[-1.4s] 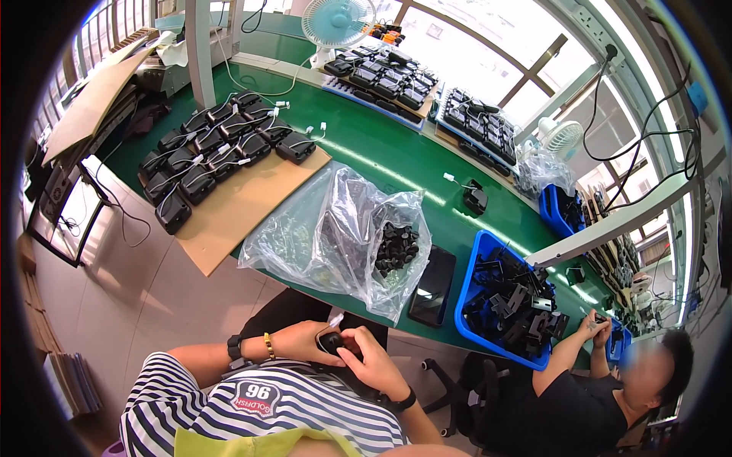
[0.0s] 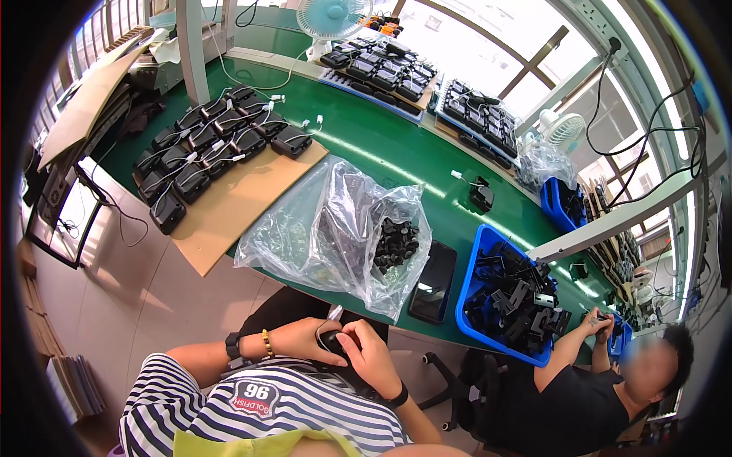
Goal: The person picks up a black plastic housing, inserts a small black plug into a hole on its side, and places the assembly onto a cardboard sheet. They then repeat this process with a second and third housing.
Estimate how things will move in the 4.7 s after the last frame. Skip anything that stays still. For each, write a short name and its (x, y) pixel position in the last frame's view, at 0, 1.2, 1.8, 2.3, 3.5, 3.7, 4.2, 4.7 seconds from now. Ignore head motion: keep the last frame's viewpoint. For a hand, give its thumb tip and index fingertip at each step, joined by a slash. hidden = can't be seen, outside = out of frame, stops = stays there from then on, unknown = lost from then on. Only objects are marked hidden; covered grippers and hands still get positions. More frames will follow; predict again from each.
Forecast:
black plastic housing with white cable: (332, 340) (335, 339) (336, 338) (337, 339) (331, 334) (331, 336) (333, 335) (345, 352)
left hand: (342, 365)/(343, 338) (341, 364)/(343, 337) (343, 364)/(347, 338) (343, 364)/(345, 341) (339, 358)/(338, 328) (338, 360)/(339, 328) (342, 359)/(340, 332) (344, 374)/(359, 334)
right hand: (339, 342)/(345, 332) (341, 347)/(346, 333) (344, 345)/(349, 331) (344, 347)/(348, 333) (340, 344)/(343, 326) (340, 346)/(343, 329) (339, 341)/(343, 328) (337, 357)/(345, 340)

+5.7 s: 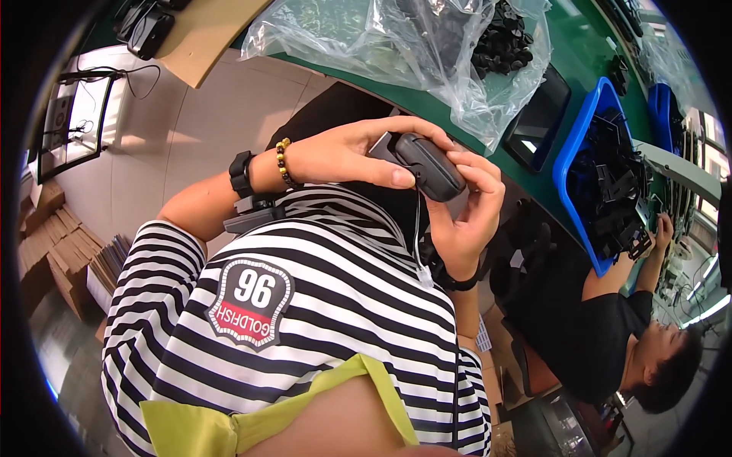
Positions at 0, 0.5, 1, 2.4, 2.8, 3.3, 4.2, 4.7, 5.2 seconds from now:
black plastic housing with white cable: (428, 167) (401, 169) (401, 168) (389, 168) (386, 178) (387, 172) (391, 170) (391, 173) (391, 180)
small black plug: hidden hidden (513, 77) (403, 179) hidden hidden hidden hidden hidden
left hand: (413, 175)/(447, 142) (387, 171)/(417, 164) (391, 174)/(403, 159) (390, 178)/(388, 169) (394, 172)/(386, 167) (395, 166)/(381, 164) (395, 170)/(382, 159) (396, 166)/(380, 164) (397, 182)/(384, 167)
right hand: (420, 183)/(459, 166) (514, 112)/(523, 104) (504, 77)/(512, 67) (393, 187)/(411, 183) (383, 183)/(407, 190) (389, 188)/(408, 187) (397, 186)/(410, 170) (401, 181)/(406, 165) (402, 179)/(404, 167)

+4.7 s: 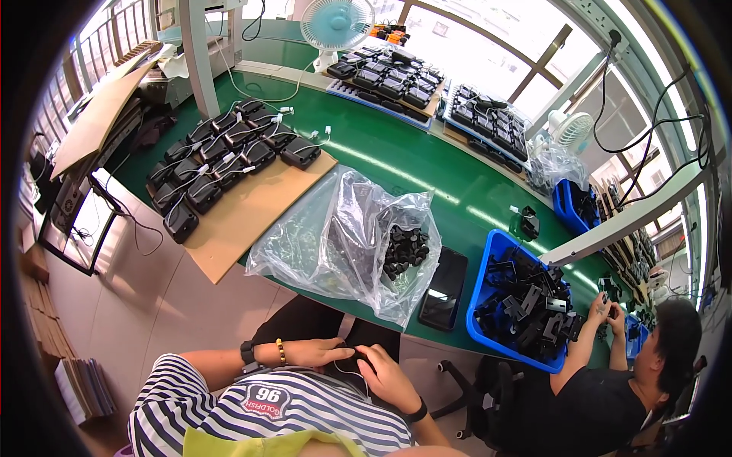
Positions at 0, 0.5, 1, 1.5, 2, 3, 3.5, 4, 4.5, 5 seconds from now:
left hand: (352, 352)/(342, 353) (355, 363)/(346, 355) (357, 365)/(348, 354) (354, 366)/(345, 356) (354, 369)/(347, 358) stops

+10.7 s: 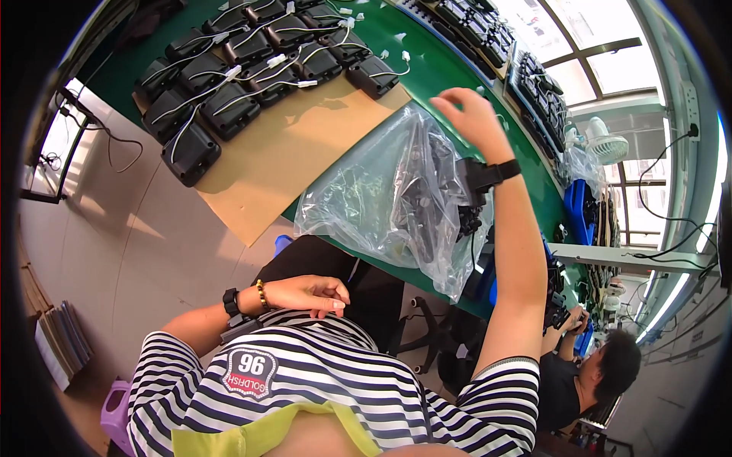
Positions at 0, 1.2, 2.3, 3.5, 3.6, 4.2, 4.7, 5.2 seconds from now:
black plastic housing with white cable: (373, 75) (374, 335) (365, 329) (377, 296) (379, 297) (383, 303) (376, 314) (372, 308)
black plastic bracket: hidden hidden (565, 302) (383, 323) (382, 321) (393, 320) (376, 335) (362, 331)
small black plug: hidden hidden hidden hidden hidden hidden (463, 238) (438, 272)
left hand: (341, 307)/(347, 305) (356, 340)/(372, 311) (371, 319)/(362, 319) (380, 308)/(373, 287) (382, 311)/(376, 288) (383, 316)/(383, 297) (376, 327)/(375, 312) (378, 327)/(372, 308)
right hand: (437, 104)/(449, 97) (372, 353)/(371, 312) (562, 292)/(575, 293) (404, 306)/(386, 315) (400, 304)/(384, 311) (413, 322)/(414, 319) (461, 242)/(463, 233) (438, 316)/(435, 305)

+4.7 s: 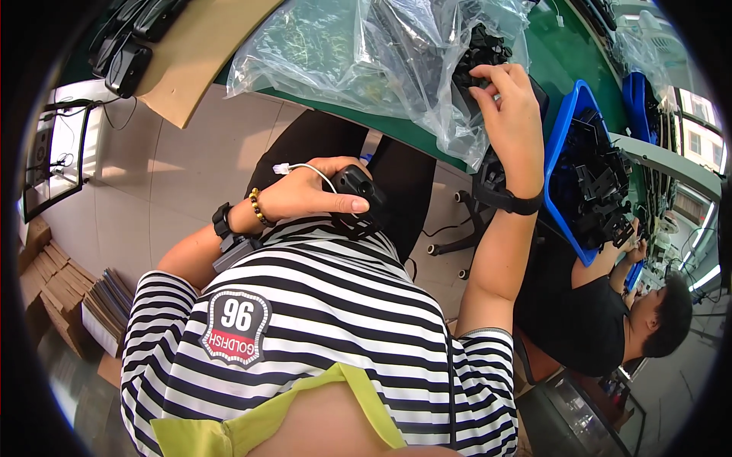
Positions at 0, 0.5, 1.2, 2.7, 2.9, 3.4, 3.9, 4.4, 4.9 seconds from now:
black plastic bracket: (368, 221) (353, 217) hidden hidden hidden hidden hidden hidden hidden
small black plug: (479, 82) (448, 128) (400, 198) (381, 202) (383, 199) hidden hidden hidden hidden
left hand: (364, 209)/(368, 190) (369, 209)/(367, 187) (373, 220)/(370, 193) (380, 223)/(378, 195) (381, 226)/(381, 196) (381, 233)/(380, 201) (374, 224)/(379, 188) (371, 219)/(377, 187) (373, 215)/(377, 181)
right hand: (478, 89)/(478, 76) (446, 188)/(438, 169) (402, 204)/(394, 189) (389, 207)/(390, 195) (385, 204)/(392, 195) (367, 203)/(393, 203) (375, 180)/(391, 187) (375, 205)/(388, 195) (372, 200)/(388, 189)

